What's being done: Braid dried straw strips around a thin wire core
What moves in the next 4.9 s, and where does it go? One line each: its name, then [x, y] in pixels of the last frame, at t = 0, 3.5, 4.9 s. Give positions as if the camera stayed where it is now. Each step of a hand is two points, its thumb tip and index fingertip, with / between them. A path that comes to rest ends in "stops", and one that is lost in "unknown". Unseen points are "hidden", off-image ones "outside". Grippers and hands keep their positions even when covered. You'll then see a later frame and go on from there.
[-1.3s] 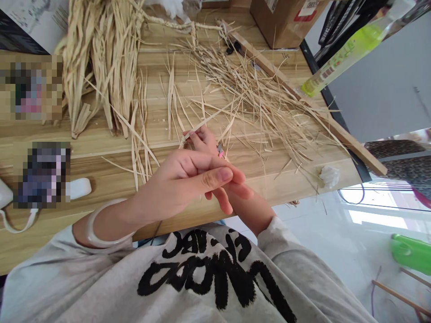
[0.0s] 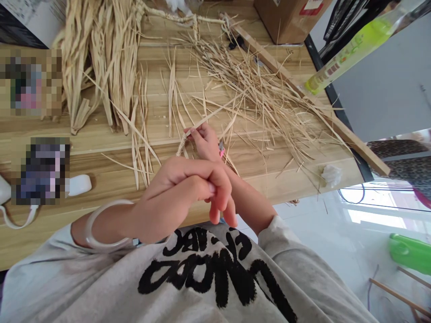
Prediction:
thin wire wrapped with a straw strip: [181, 145] [179, 156] [179, 157]
left hand: [218, 190]/[220, 215] [100, 259]/[101, 272] [101, 266]/[112, 264]

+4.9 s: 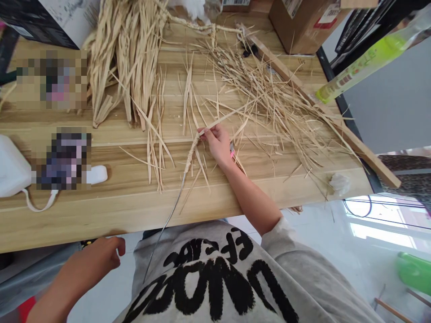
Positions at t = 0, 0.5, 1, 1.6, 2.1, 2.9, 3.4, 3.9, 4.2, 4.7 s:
left hand: [109, 254]/[119, 254] [118, 248]/[114, 262] unknown

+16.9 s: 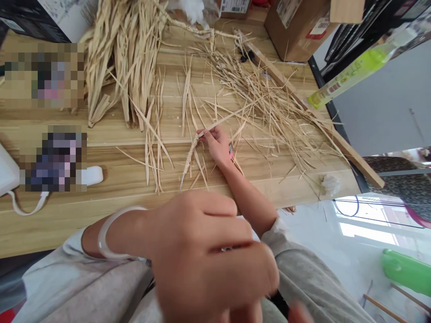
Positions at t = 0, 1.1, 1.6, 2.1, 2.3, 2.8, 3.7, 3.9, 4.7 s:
thin wire wrapped with a straw strip: [190, 156] [175, 157] [175, 157] [175, 158] [176, 158] [176, 159] [176, 159] [174, 158] [178, 159]
left hand: [262, 250]/[263, 262] [183, 156]/[183, 155] [182, 160]/[185, 155] [181, 158]/[185, 156] [183, 158]/[186, 158] [183, 156]/[185, 157] [185, 159]/[187, 156] [184, 157]/[187, 157] [185, 159]/[184, 153]
right hand: [201, 126]/[201, 131] [187, 158]/[182, 159] [188, 160]/[181, 159] [185, 164]/[178, 164] [189, 156]/[187, 159] [210, 137]/[211, 131] [183, 157]/[183, 157] [179, 164]/[180, 160] [181, 158]/[186, 158]

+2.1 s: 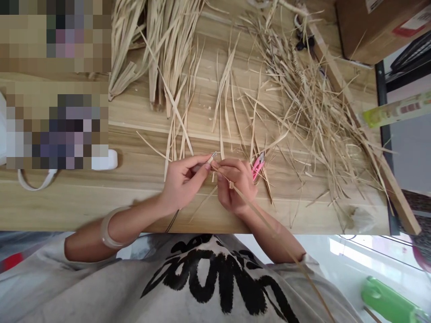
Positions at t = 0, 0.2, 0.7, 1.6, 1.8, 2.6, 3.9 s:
right hand: [220, 174]/[214, 175] [227, 165]/[223, 169] [255, 146]/[257, 138] [220, 167]/[219, 165] [215, 175]/[214, 167] [217, 166]/[217, 163] [215, 162]/[212, 160]

